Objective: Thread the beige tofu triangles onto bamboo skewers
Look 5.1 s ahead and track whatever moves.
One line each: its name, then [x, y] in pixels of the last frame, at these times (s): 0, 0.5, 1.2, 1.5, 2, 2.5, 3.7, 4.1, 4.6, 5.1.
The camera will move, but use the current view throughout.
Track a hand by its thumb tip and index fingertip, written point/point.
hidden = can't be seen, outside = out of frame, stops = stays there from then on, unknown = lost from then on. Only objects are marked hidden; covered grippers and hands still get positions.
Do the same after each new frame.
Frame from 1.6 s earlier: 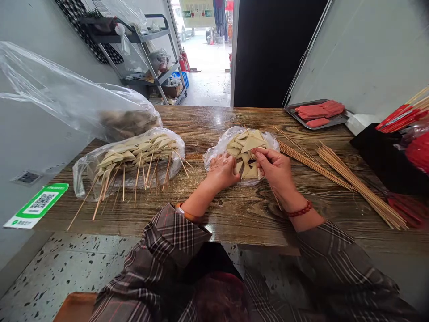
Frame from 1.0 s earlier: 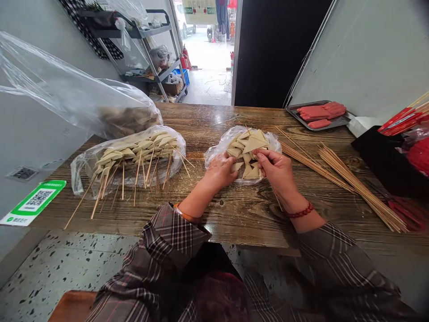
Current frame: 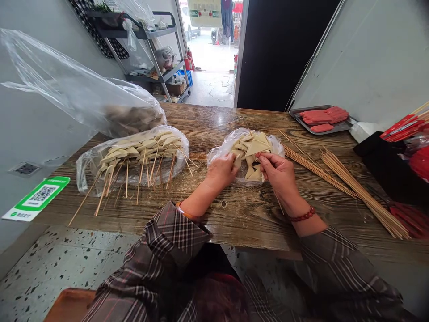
bamboo skewer with tofu triangles: [256, 148] [257, 146] [254, 150] [251, 153] [251, 159] [251, 170] [250, 171] [249, 171] stops
beige tofu triangle: [237, 161] [234, 148] [230, 154] [229, 151] [229, 152] [228, 152] [230, 155] [233, 156] stops
left hand: [232, 165]/[235, 162] [236, 154]/[239, 155] [234, 154]/[232, 147] [232, 152]/[232, 144] [233, 151]/[231, 147] [227, 151]/[228, 144] [229, 152]/[231, 147] [234, 151]/[234, 148] [239, 153]/[237, 149] [233, 147]/[241, 149]
right hand: [259, 157]/[254, 155] [260, 156]/[255, 155] [257, 160]/[252, 158] [256, 163]/[251, 162] [258, 169]/[251, 168] [260, 179]/[253, 178] [258, 178]/[252, 179] [256, 178]/[251, 179] stops

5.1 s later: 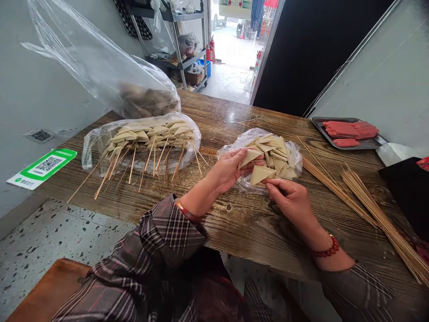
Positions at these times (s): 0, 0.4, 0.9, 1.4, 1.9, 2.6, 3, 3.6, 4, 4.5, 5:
bamboo skewer with tofu triangles: [260, 174] [261, 173] [261, 173] [261, 172] [260, 172] [261, 172] [259, 169] [253, 165] [256, 168] [271, 162] [282, 158]
beige tofu triangle: [251, 157] [252, 154] [254, 157] [255, 157] [255, 158] [257, 159] [256, 156] [250, 153] [253, 155] [265, 150] [279, 145]
left hand: [250, 147]/[258, 151] [257, 153]/[258, 149] [259, 155]/[260, 152] [259, 155]/[261, 153] [254, 150]/[263, 155] [257, 151]/[266, 157] [258, 150]/[264, 152] [250, 145]/[256, 148] [255, 148]/[263, 153] [249, 143]/[253, 146] [242, 168]/[245, 170]
right hand: [268, 185]/[262, 185] [268, 186]/[262, 186] [267, 185]/[262, 185] [267, 184]/[262, 185] [267, 184]/[262, 186] [266, 183]/[261, 185] [265, 182]/[259, 181] [262, 182]/[256, 181] [259, 178]/[255, 179] [272, 171]/[268, 175] [285, 166]/[278, 166]

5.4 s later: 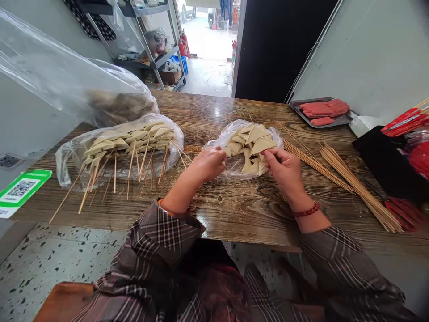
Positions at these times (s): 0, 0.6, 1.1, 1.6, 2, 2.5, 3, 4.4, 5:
bamboo skewer with tofu triangles: [261, 146] [261, 146] [260, 147] [253, 152] [252, 153] [246, 160] [243, 163] stops
beige tofu triangle: [257, 133] [256, 134] [255, 135] [244, 141] [243, 143] [236, 149] [233, 154] stops
beige tofu triangle: [224, 165] [224, 164] [229, 143] [222, 140] [225, 142] [214, 137] [212, 139] [217, 140] [220, 141]
left hand: [222, 165]/[224, 166] [218, 164]/[224, 166] [232, 144]/[229, 141] [229, 148]/[225, 133] [232, 147]/[228, 135] [216, 134]/[213, 129] [212, 136]/[213, 132] [221, 136]/[220, 133] [223, 138]/[223, 135]
right hand: [264, 152]/[260, 155] [263, 153]/[259, 156] [263, 153]/[259, 156] [255, 161]/[253, 164] [254, 162]/[252, 166] [251, 167]/[249, 172] [249, 171]/[246, 174] stops

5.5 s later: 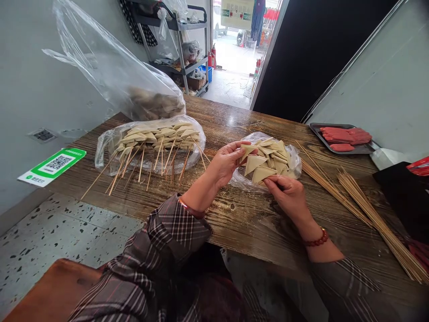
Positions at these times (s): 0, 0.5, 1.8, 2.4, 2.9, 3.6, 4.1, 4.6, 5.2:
bamboo skewer with tofu triangles: [261, 174] [260, 174] [255, 169] [253, 170] [255, 172] [252, 143] [208, 118] [191, 138] [160, 149]
beige tofu triangle: [253, 163] [253, 163] [247, 160] [246, 160] [248, 161] [243, 131] [196, 108] [179, 130] [149, 143]
beige tofu triangle: [248, 151] [248, 151] [247, 150] [245, 150] [245, 151] [235, 120] [186, 98] [169, 121] [140, 137]
plastic bag of tofu skewers: [154, 140] [154, 140] [154, 140] [154, 140] [154, 140] [154, 140] [154, 140] [162, 139] [155, 157]
left hand: [251, 148]/[251, 144] [251, 147]/[253, 148] [248, 145]/[251, 146] [249, 147]/[253, 148] [249, 147]/[252, 149] [250, 159]/[252, 157] [162, 136]/[166, 130] [142, 119]/[149, 120] [141, 114]/[148, 119]
right hand: [265, 180]/[263, 185] [264, 181]/[262, 186] [262, 182]/[257, 181] [262, 181]/[256, 182] [261, 183]/[256, 182] [257, 157]/[258, 156] [211, 131]/[217, 136] [194, 150]/[199, 155] [159, 158]/[161, 168]

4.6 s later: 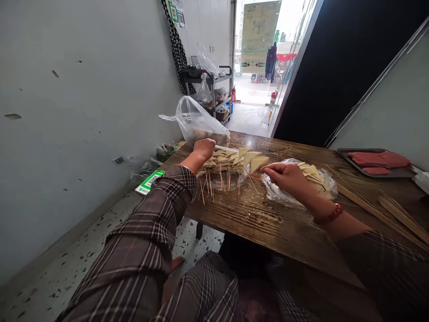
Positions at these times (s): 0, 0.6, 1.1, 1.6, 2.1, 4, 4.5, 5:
bamboo skewer with tofu triangles: [257, 163] [227, 170] [225, 172] hidden hidden hidden hidden hidden
beige tofu triangle: [249, 157] [221, 165] hidden hidden hidden hidden hidden hidden
beige tofu triangle: [243, 152] [216, 162] hidden hidden hidden hidden hidden hidden
plastic bag of tofu skewers: [221, 162] [221, 175] [220, 173] [240, 168] [240, 168] [247, 157] [242, 155] [242, 155]
bamboo skewer: hidden hidden hidden hidden [340, 180] [338, 186] [346, 174] [340, 180]
left hand: [211, 149]/[213, 149] [217, 147]/[218, 150] [220, 156]/[218, 153] [280, 180]/[275, 170] [324, 199]/[324, 194] [231, 166]/[225, 154] [294, 173]/[294, 160] [311, 208]/[308, 209]
right hand: [262, 170]/[260, 174] [228, 176]/[226, 183] [232, 178]/[230, 180] [346, 176]/[339, 174] [340, 185]/[336, 186] [344, 193]/[335, 187] [350, 179]/[347, 174] [345, 188]/[339, 185]

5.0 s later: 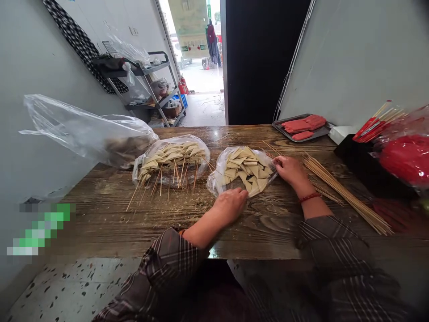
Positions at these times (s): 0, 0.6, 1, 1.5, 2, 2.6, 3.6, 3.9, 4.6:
plastic bag of loose tofu triangles: [243, 172] [249, 194] [245, 195] stops
bamboo skewer: [272, 158] [282, 149] [278, 148] [256, 159] [251, 161] [231, 176] [232, 176] stops
beige tofu triangle: hidden hidden hidden [231, 174] [227, 168] [223, 166] [223, 166] [224, 166] [228, 167]
left hand: [244, 199]/[244, 200] [248, 179]/[249, 176] [237, 176]/[236, 168] [235, 178]/[233, 176] [231, 170]/[226, 169] [221, 163]/[222, 161] [220, 164]/[222, 160] [221, 163]/[222, 160] [228, 166]/[231, 164]
right hand: [277, 165]/[273, 163] [291, 150]/[281, 142] [282, 154]/[273, 145] [263, 166]/[254, 157] [261, 168]/[253, 162] [241, 187]/[227, 176] [243, 187]/[231, 175] stops

